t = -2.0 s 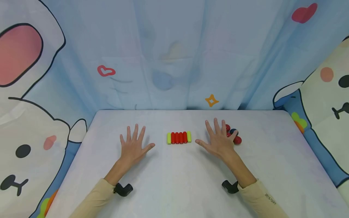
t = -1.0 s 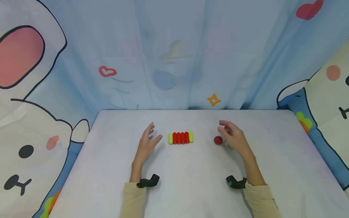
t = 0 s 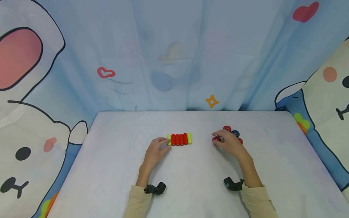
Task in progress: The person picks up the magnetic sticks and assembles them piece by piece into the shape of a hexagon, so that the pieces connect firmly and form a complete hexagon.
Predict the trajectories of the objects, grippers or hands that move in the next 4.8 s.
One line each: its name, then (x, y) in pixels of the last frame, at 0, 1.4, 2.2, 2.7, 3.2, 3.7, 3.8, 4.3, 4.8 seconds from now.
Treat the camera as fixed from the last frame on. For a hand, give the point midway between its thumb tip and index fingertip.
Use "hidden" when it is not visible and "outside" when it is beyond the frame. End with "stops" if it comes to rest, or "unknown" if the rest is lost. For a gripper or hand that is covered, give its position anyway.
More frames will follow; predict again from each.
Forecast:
yellow-green magnetic stick: (170, 140) (163, 139) (162, 135) (166, 136) (170, 136) (172, 137) (173, 137) (174, 139) (171, 141)
red magnetic ball: (216, 140) (209, 140) (202, 133) (190, 137) (186, 137) (185, 139) (185, 139) (185, 140) (181, 140)
left hand: (180, 142) (172, 139) (171, 134) (174, 132) (178, 133) (180, 134) (181, 135) (184, 137) (186, 139)
right hand: (221, 138) (214, 138) (214, 129) (200, 133) (196, 135) (194, 137) (194, 137) stops

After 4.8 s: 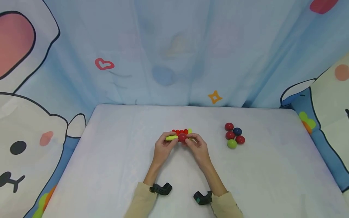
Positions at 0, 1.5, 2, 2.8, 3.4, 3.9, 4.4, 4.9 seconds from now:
yellow-green magnetic stick: (172, 138) (162, 140) hidden hidden (146, 140) (146, 141) hidden hidden
red magnetic ball: (182, 137) (167, 135) (164, 136) (162, 137) (161, 138) (162, 138) (163, 138) (167, 140)
yellow-green magnetic stick: (190, 131) (190, 131) (190, 134) (190, 134) (195, 136) (197, 136) (193, 135) (188, 137)
left hand: (187, 137) (179, 132) (177, 132) (175, 133) (175, 133) (174, 134) (177, 136) (181, 137)
right hand: (195, 137) (202, 134) (199, 134) (197, 137) (202, 138) (206, 135) (203, 133) (198, 135)

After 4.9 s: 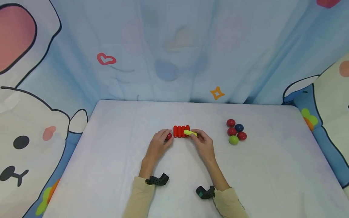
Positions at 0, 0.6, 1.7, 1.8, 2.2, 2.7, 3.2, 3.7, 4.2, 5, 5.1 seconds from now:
yellow-green magnetic stick: (190, 133) (186, 136) (176, 138) (174, 139) (172, 140) (170, 139) (168, 138) (167, 140) stops
dark blue magnetic ball: (239, 128) (239, 128) (239, 128) (239, 128) (239, 128) (239, 128) (239, 128) (238, 128) (239, 127) (224, 116) (219, 118)
right hand: (200, 132) (196, 134) (196, 135) (196, 135) (197, 134) (200, 132) (220, 121) (249, 123) (247, 124) (235, 113) (229, 114)

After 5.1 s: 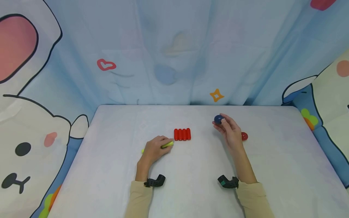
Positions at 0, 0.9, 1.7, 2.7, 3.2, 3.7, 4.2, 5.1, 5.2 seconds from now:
dark blue magnetic ball: (219, 120) (194, 132) (186, 139) (184, 140) (184, 141) (180, 141) (177, 141) (170, 142) (170, 143)
right hand: (229, 116) (203, 128) (196, 135) (193, 138) (192, 138) (192, 138) (192, 140) (201, 133) (199, 133)

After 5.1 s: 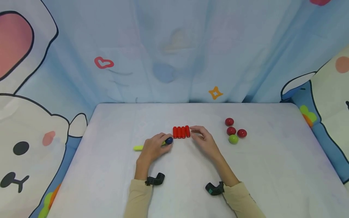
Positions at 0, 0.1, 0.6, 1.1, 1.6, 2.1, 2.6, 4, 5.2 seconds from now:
yellow-green magnetic stick: (139, 148) (139, 148) (139, 148) (139, 147) (139, 148) (137, 149) (138, 149) (140, 147) (127, 157)
red magnetic stick: (188, 131) (188, 131) (188, 130) (193, 133) (196, 134) (187, 136) (183, 139) (179, 141) (164, 138)
left hand: (182, 139) (182, 140) (183, 139) (183, 140) (182, 139) (180, 138) (180, 139) (182, 140) (173, 136)
right hand: (200, 131) (198, 131) (195, 137) (202, 138) (205, 134) (196, 134) (192, 136) (190, 139) (193, 136)

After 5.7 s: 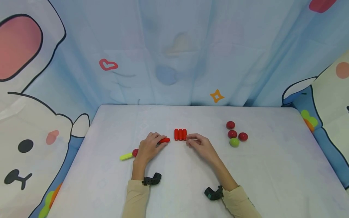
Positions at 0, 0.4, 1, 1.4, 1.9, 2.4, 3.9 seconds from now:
red magnetic ball: (243, 137) (243, 137) (243, 137) (243, 137) (243, 137) (243, 137) (210, 127)
right hand: (196, 137) (201, 134) (208, 131) (211, 130) (226, 126) (251, 123) (219, 124)

